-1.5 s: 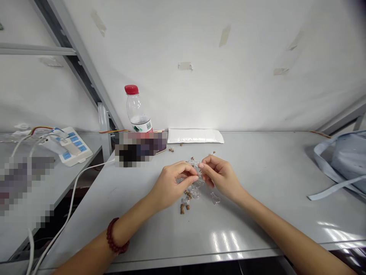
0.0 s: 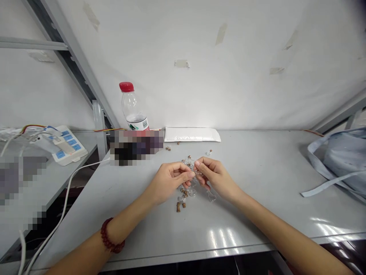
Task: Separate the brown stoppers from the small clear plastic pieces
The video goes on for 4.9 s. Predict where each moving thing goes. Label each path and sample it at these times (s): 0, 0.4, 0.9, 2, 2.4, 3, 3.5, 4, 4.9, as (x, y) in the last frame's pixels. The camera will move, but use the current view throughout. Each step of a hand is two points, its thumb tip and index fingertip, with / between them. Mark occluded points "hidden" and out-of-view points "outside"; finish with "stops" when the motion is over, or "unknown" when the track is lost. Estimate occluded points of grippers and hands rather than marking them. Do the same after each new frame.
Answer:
left hand: (196, 174)/(194, 179) (197, 174)/(194, 180) (200, 180)/(192, 187) (174, 202)/(168, 201) (169, 201)/(166, 202) (166, 197)/(167, 198) (163, 194)/(164, 198) (183, 179)/(187, 179) (194, 184)/(198, 172)
right hand: (195, 161)/(198, 173) (195, 161)/(197, 173) (193, 167)/(193, 177) (210, 165)/(210, 162) (207, 163)/(204, 160) (203, 162)/(196, 164) (223, 183)/(222, 180) (218, 182)/(214, 185) (195, 176)/(190, 179)

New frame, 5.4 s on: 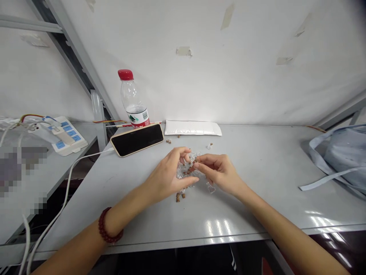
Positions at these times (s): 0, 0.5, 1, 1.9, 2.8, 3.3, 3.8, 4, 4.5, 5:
small clear plastic piece: (211, 188) (211, 188) (206, 184) (196, 175) (198, 166) hidden hidden hidden hidden hidden
small brown stopper: (178, 199) (178, 199) (178, 199) (178, 199) (178, 199) (178, 194) (196, 173) (197, 170) (196, 172) hidden
left hand: (194, 175)/(191, 158) (183, 189)/(175, 194) (175, 194)/(175, 196) (195, 172)/(197, 174) (191, 177)/(190, 171) (180, 195)/(177, 195) (197, 175)/(197, 178) (198, 172)/(199, 176) (191, 172)/(197, 176) (175, 151)/(175, 154)
right hand: (195, 165)/(193, 170) (200, 163)/(201, 164) unknown

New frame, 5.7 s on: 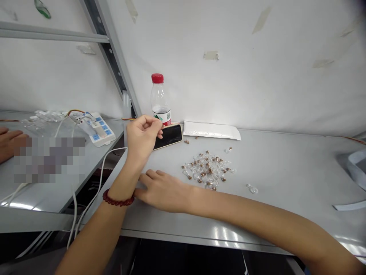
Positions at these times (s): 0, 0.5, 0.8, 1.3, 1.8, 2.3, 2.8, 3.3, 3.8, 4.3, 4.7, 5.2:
small brown stopper: (201, 193) (201, 193) (201, 193) (201, 193) (201, 193) (201, 191) (215, 169) (217, 169) (212, 170) (212, 173) hidden hidden
left hand: (161, 122)/(162, 124) (202, 155)/(202, 157) (207, 162)/(210, 166) (213, 171)/(215, 168) (207, 172)/(211, 165) (199, 188)/(199, 196) (215, 169)/(218, 173) (217, 176)/(221, 169) (215, 174)/(218, 170) (215, 176)/(219, 175) (202, 164)/(211, 162) (183, 165)/(188, 162)
right hand: (147, 192)/(141, 194) (206, 164)/(200, 164) (211, 168)/(205, 168) (214, 168)/(207, 166) (244, 178)/(250, 179) (248, 185)/(245, 185) (220, 182)/(214, 180) (220, 172)/(215, 173) (217, 172)/(212, 170) (215, 174)/(211, 174) (216, 165)/(211, 165) (219, 164)/(214, 165)

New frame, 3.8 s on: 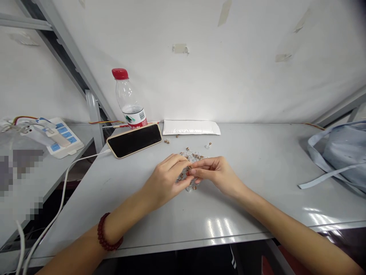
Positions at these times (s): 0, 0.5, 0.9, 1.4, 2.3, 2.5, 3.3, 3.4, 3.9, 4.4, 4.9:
left hand: (191, 173)/(194, 169) (192, 176)/(195, 174) (179, 164)/(188, 161) (161, 167)/(168, 163) (188, 171)/(192, 167) (175, 176)/(179, 173) (171, 181)/(171, 180) (169, 181)/(172, 179) (169, 177)/(175, 175) (177, 176)/(181, 173) (178, 184)/(182, 182)
right hand: (192, 171)/(188, 170) (192, 173)/(188, 173) (194, 163)/(189, 164) (198, 162)/(193, 163) (190, 171)/(185, 171) (192, 178)/(190, 178) (204, 188)/(205, 186) (204, 187)/(205, 185) (195, 173)/(196, 174) (196, 175)/(193, 176) (198, 174)/(193, 176)

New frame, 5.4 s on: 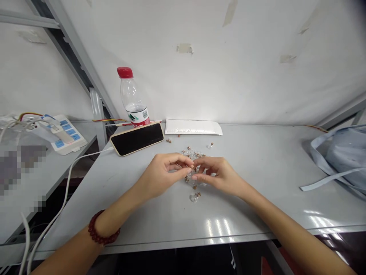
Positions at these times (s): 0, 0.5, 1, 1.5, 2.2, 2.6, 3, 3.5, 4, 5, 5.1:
left hand: (190, 169)/(193, 168) (182, 172)/(183, 172) (186, 181)/(187, 182) (182, 190)/(187, 188) (195, 176)/(199, 172) (193, 171)/(194, 177) (178, 178)/(180, 182) (188, 182)/(182, 175) (183, 172)/(182, 175) (192, 189)/(191, 188) (198, 196)/(193, 191)
right hand: (193, 176)/(190, 172) (197, 165)/(193, 165) (200, 163)/(194, 162) (196, 174)/(191, 177) (195, 181)/(189, 181) (194, 173)/(195, 186) (201, 167)/(203, 172) (205, 166)/(199, 163) (191, 174)/(183, 170) (200, 165)/(193, 165) (201, 166)/(193, 166)

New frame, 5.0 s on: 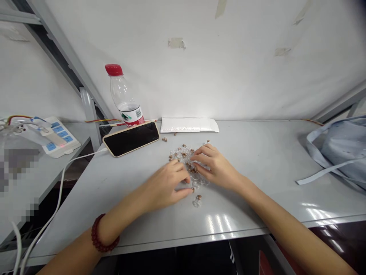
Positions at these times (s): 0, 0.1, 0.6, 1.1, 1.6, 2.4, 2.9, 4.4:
left hand: (188, 187)/(187, 186) (194, 194)/(189, 190) (186, 171)/(185, 174) (181, 181)/(186, 179) (190, 195)/(196, 202) (193, 198)/(194, 201) (187, 178)/(189, 172) (184, 176)/(186, 175)
right hand: (196, 163)/(189, 163) (197, 164)/(189, 164) (191, 175)/(184, 175) (195, 164)/(189, 161) (195, 164)/(190, 164) (198, 162)/(196, 165) (201, 168)/(192, 166) (190, 173)/(185, 176)

